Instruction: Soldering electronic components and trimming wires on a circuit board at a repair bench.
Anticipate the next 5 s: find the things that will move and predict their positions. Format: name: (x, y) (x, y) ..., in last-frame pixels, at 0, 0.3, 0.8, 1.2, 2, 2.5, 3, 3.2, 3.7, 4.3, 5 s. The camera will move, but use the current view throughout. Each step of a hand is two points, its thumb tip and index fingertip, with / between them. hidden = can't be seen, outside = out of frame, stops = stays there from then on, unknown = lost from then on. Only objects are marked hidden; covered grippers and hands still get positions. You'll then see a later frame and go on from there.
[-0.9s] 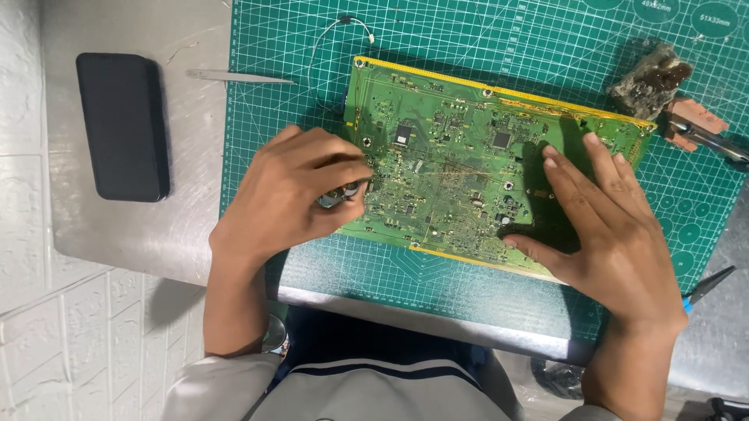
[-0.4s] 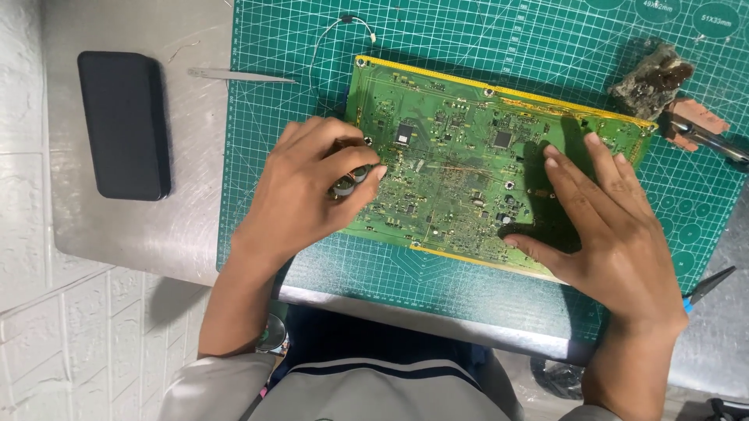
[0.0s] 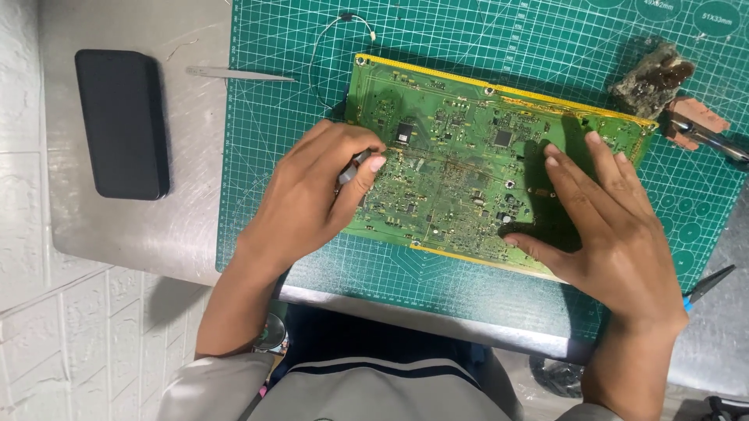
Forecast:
copper wire spool: (355, 170) (366, 181) (361, 185) (375, 168) (368, 182) (369, 181) (370, 185) stops
blue-handled scissors: (695, 294) (695, 294) (695, 294) (695, 294) (675, 292) (680, 291) (565, 327) (456, 288) (426, 224) stops
left hand: (380, 164)/(380, 155) (394, 182)/(398, 147) (393, 173)/(397, 167) (390, 180)/(384, 167) (383, 177)/(372, 184) (383, 176)/(371, 183) (387, 173)/(377, 180) (389, 170)/(380, 176) (386, 163)/(375, 171) (387, 163)/(373, 172) (389, 162)/(373, 177)
right hand: (510, 242)/(545, 162) (510, 243)/(547, 163) (512, 247)/(549, 166) (509, 261)/(556, 199) (661, 331)/(678, 315) (674, 330)/(703, 304) (576, 348)/(576, 320) (472, 314)/(466, 280) (429, 261)/(429, 232) (432, 253)/(429, 231) (425, 257)/(428, 229)

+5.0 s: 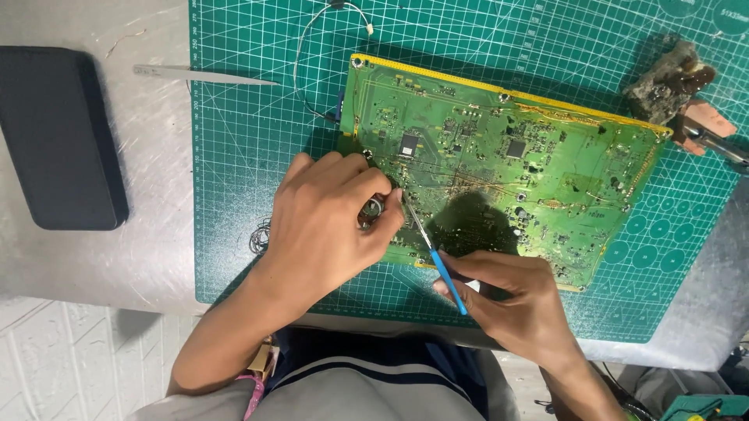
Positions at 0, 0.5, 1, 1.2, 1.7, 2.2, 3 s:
copper wire spool: (371, 209) (266, 147) (264, 131) (268, 135) (260, 139) stops
blue-handled scissors: (432, 251) (499, 332) (634, 300) stops
left hand: (395, 192)/(378, 210) (301, 134)/(291, 164) (311, 152)/(294, 126) (313, 159)/(293, 117) (502, 275)/(493, 227) (428, 220)/(447, 225) (396, 197)/(402, 203)
right hand: (438, 292)/(439, 261) (516, 357)/(516, 331) (635, 337)/(643, 322) (632, 349)/(636, 323) (572, 334)/(582, 324) (505, 260)/(504, 245) (430, 203)/(432, 205)

